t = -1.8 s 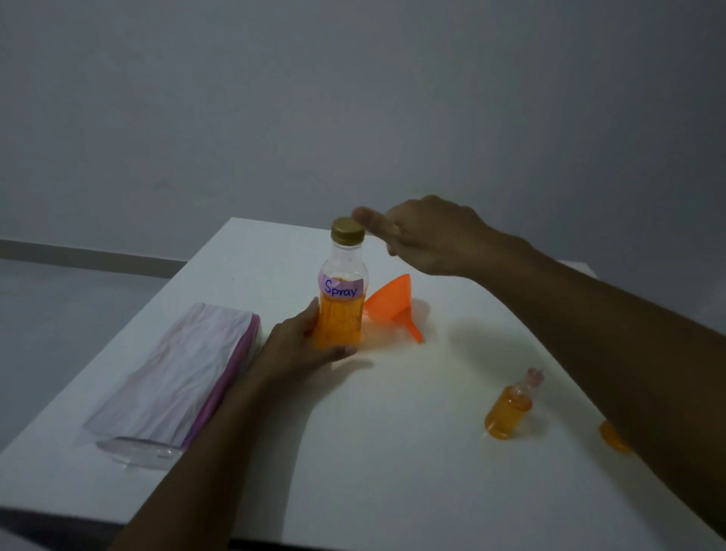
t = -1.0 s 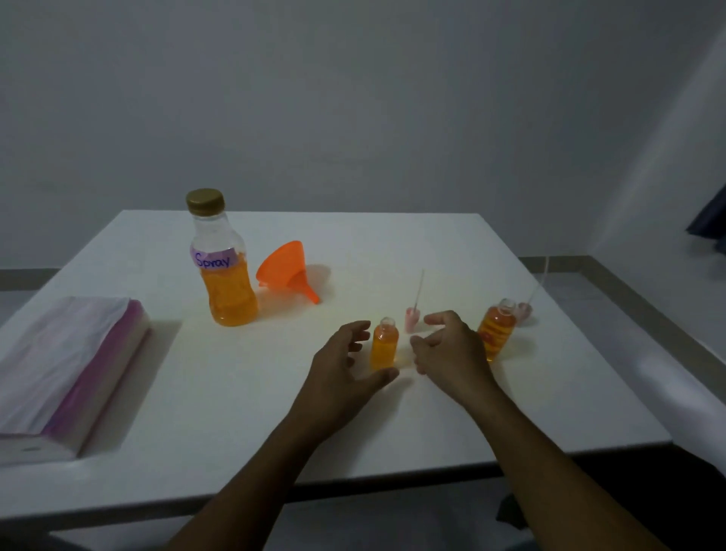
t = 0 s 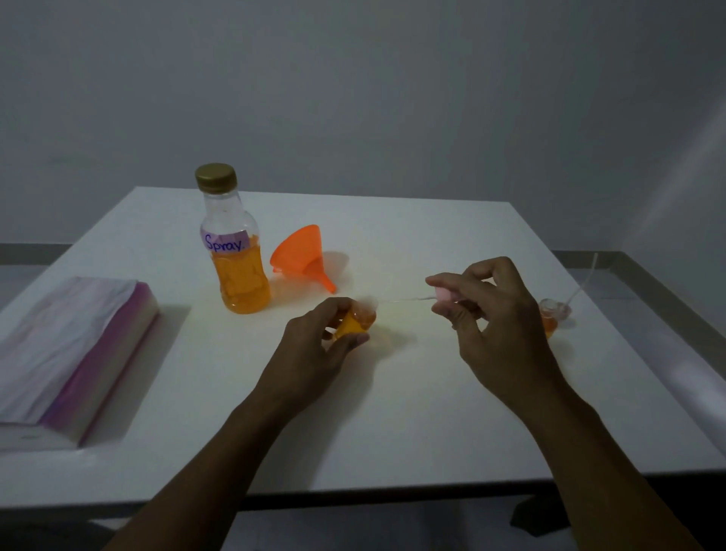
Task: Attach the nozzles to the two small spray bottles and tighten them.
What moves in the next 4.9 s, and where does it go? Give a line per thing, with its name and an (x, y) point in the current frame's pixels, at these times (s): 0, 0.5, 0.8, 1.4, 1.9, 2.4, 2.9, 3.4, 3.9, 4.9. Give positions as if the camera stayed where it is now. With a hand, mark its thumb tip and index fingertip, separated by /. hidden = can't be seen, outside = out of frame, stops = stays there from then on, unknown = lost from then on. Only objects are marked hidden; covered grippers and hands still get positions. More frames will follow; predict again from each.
small plain spray bottle of orange liquid: (351, 324) (374, 338) (381, 343) (379, 337) (378, 341) (378, 338) (351, 311) (311, 331) stops
small spray bottle with printed label: (548, 322) (548, 322) (548, 322) (548, 322) (548, 322) (548, 322) (548, 322) (548, 322) (548, 322) (412, 347)
pink spray nozzle with tube: (446, 296) (411, 318) (423, 330) (425, 320) (421, 326) (426, 329) (369, 278) (308, 302) stops
pale pinkish-white spray nozzle with tube: (563, 310) (563, 310) (563, 310) (563, 310) (563, 310) (563, 310) (563, 310) (563, 310) (552, 308) (525, 304)
clear plastic nozzle cap: hidden hidden hidden hidden hidden hidden (375, 267) (308, 290) stops
left hand: (365, 334)/(358, 301) (390, 350)/(388, 318) (395, 354)/(395, 324) (396, 351)/(396, 320) (396, 352)/(396, 320) (393, 354)/(392, 320) (366, 320)/(352, 292) (328, 340)/(303, 297) (481, 360)/(462, 293) (425, 358)/(406, 316)
right hand: (441, 301)/(436, 278) (406, 328)/(396, 300) (404, 312)/(432, 328) (408, 342)/(414, 305) (411, 321)/(430, 331) (399, 318)/(422, 348) (423, 274)/(424, 318) (411, 364)/(421, 362) (572, 340)/(567, 342) (510, 304)/(505, 290)

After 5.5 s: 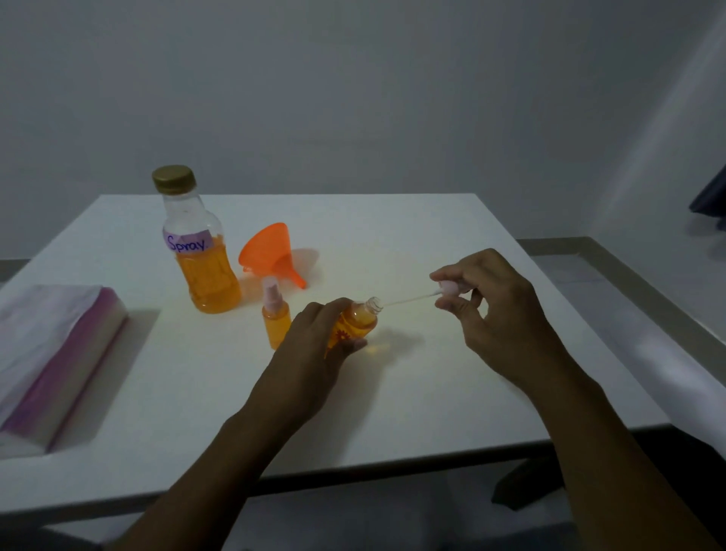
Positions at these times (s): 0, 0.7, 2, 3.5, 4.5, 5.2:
small spray bottle with printed label: (351, 325) (381, 334) (385, 333) (383, 339) (370, 330) (364, 334)
pale pinkish-white spray nozzle with tube: (453, 289) (428, 309) (426, 313) (420, 312) (382, 291) (375, 303)
clear plastic nozzle cap: hidden hidden hidden (432, 307) (484, 269) (485, 271)
left hand: (363, 343)/(358, 306) (392, 348)/(389, 310) (397, 348)/(393, 308) (397, 351)/(394, 315) (390, 337)/(380, 266) (384, 324)/(384, 270)
right hand: (437, 302)/(433, 280) (406, 322)/(417, 300) (418, 318)/(419, 289) (406, 318)/(406, 312) (482, 260)/(478, 263) (477, 267)/(478, 262)

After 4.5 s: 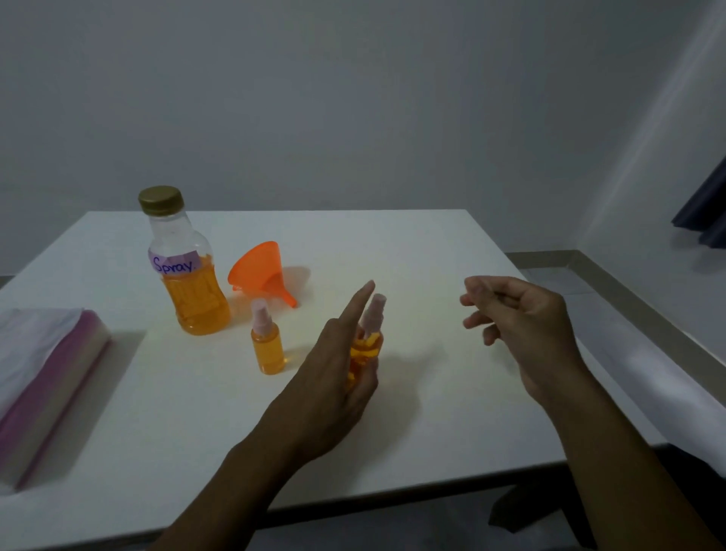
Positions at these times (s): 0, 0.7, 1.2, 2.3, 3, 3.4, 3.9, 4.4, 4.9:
small plain spray bottle of orange liquid: (269, 350) (269, 350) (269, 350) (269, 350) (269, 350) (277, 346) (313, 339) (344, 339) (345, 347)
small spray bottle with printed label: (362, 354) (356, 358) (357, 353) (340, 352) (153, 354) (144, 345) stops
pink spray nozzle with tube: (262, 318) (262, 318) (262, 318) (262, 318) (262, 318) (279, 309) (335, 307) (362, 311) (354, 314)
pale pinkish-white spray nozzle with tube: (373, 315) (367, 327) (363, 316) (369, 321) (140, 312) (125, 308) stops
clear plastic nozzle cap: (476, 290) (477, 292) (487, 289) (384, 306) (134, 302) (120, 298) stops
clear plastic nozzle cap: (260, 308) (260, 308) (260, 308) (260, 308) (260, 308) (279, 302) (339, 300) (406, 276) (455, 281)
left hand: (382, 361)/(371, 289) (376, 347)/(376, 292) (379, 340)/(362, 291) (371, 367)/(358, 320) (178, 331)/(133, 299) (176, 322)/(92, 261) (340, 349)/(330, 305) (369, 347)/(359, 300) (369, 341)/(365, 283)
right hand: (474, 281)/(470, 283) (469, 288)/(470, 283) (479, 283)/(480, 275) (388, 319)/(386, 280) (247, 315)/(270, 289) (261, 308)/(275, 299) (325, 307)/(336, 298) (401, 277)/(404, 269) (441, 279)/(442, 274)

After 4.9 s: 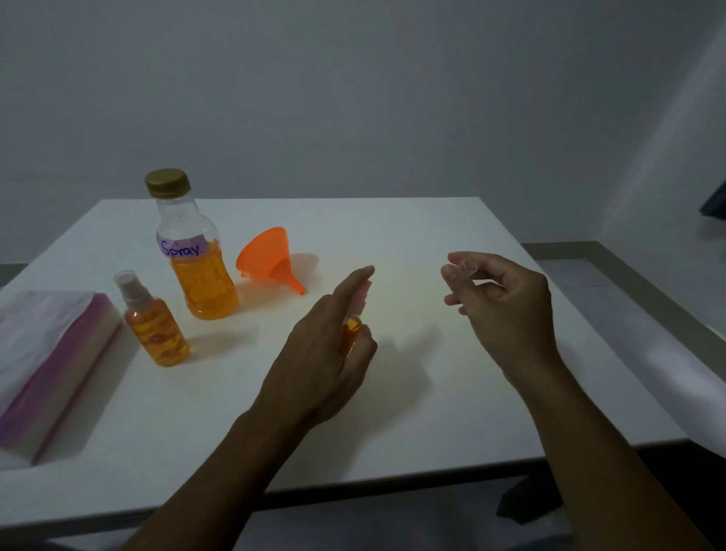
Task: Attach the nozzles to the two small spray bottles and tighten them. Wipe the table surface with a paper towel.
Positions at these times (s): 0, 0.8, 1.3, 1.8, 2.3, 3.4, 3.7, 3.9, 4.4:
small plain spray bottle of orange liquid: (351, 333) (338, 317) (356, 324) (355, 335) (293, 365) (161, 373) stops
pink spray nozzle with tube: (360, 299) (342, 289) (375, 298) (379, 313) (293, 324) (139, 340) stops
clear plastic nozzle cap: (465, 267) (497, 258) (412, 276) (389, 305) (297, 311) (131, 331) stops
white paper towel: (36, 341) (36, 341) (36, 341) (36, 341) (36, 341) (36, 341) (6, 353) (0, 352) (233, 472)
left hand: (375, 326)/(371, 267) (354, 305)/(347, 266) (377, 336)/(369, 304) (366, 342)/(370, 309) (302, 353)/(296, 325) (9, 408)/outside outside outside (229, 431)/(249, 427)
right hand: (450, 265)/(452, 260) (482, 252)/(486, 241) (411, 286)/(412, 257) (382, 314)/(386, 285) (341, 331)/(352, 280) (275, 426)/(275, 374) (275, 428)/(276, 377) (274, 431)/(277, 376) (254, 477)/(245, 403)

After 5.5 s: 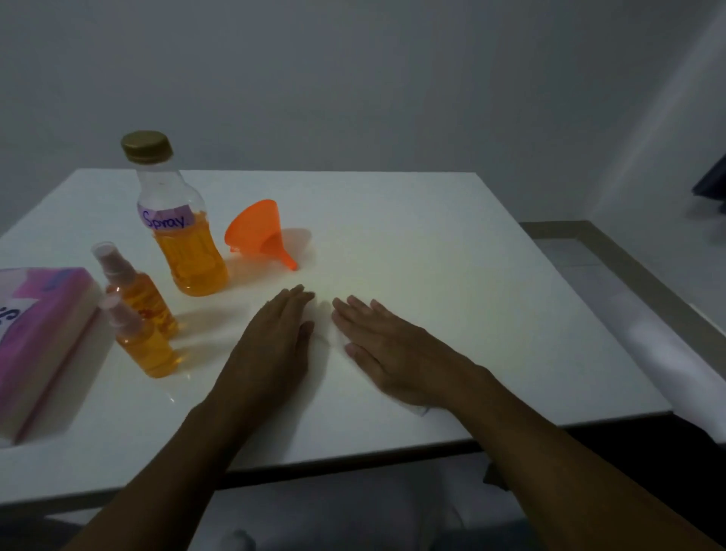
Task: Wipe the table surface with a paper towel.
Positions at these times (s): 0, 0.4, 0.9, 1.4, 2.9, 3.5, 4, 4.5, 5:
white paper towel: (369, 358) (409, 315) (352, 291) (484, 264) hidden hidden hidden hidden hidden
left hand: (308, 323)/(309, 295) (309, 336)/(307, 308) (310, 338)/(287, 299) (311, 336)/(286, 302) (303, 337)/(285, 302) stops
right hand: (351, 343)/(336, 306) (430, 332)/(416, 297) (379, 318)/(352, 274) (507, 286)/(490, 249) (516, 327)/(476, 284) (384, 340)/(341, 294) (458, 278)/(455, 250) (448, 350)/(404, 302) (411, 287)/(410, 251)

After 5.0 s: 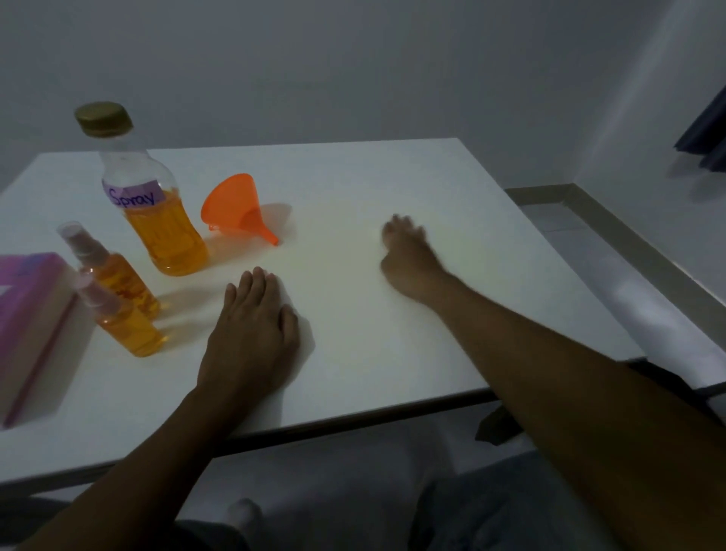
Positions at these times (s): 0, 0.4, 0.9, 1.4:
white paper towel: hidden hidden (680, 345) (601, 417)
left hand: (288, 306)/(270, 272) (297, 311)/(291, 278) (513, 328)/(507, 292) (537, 333)/(527, 304)
right hand: (395, 255)/(393, 219) (475, 311)/(434, 275) (709, 347)/(679, 306) (602, 424)/(592, 410)

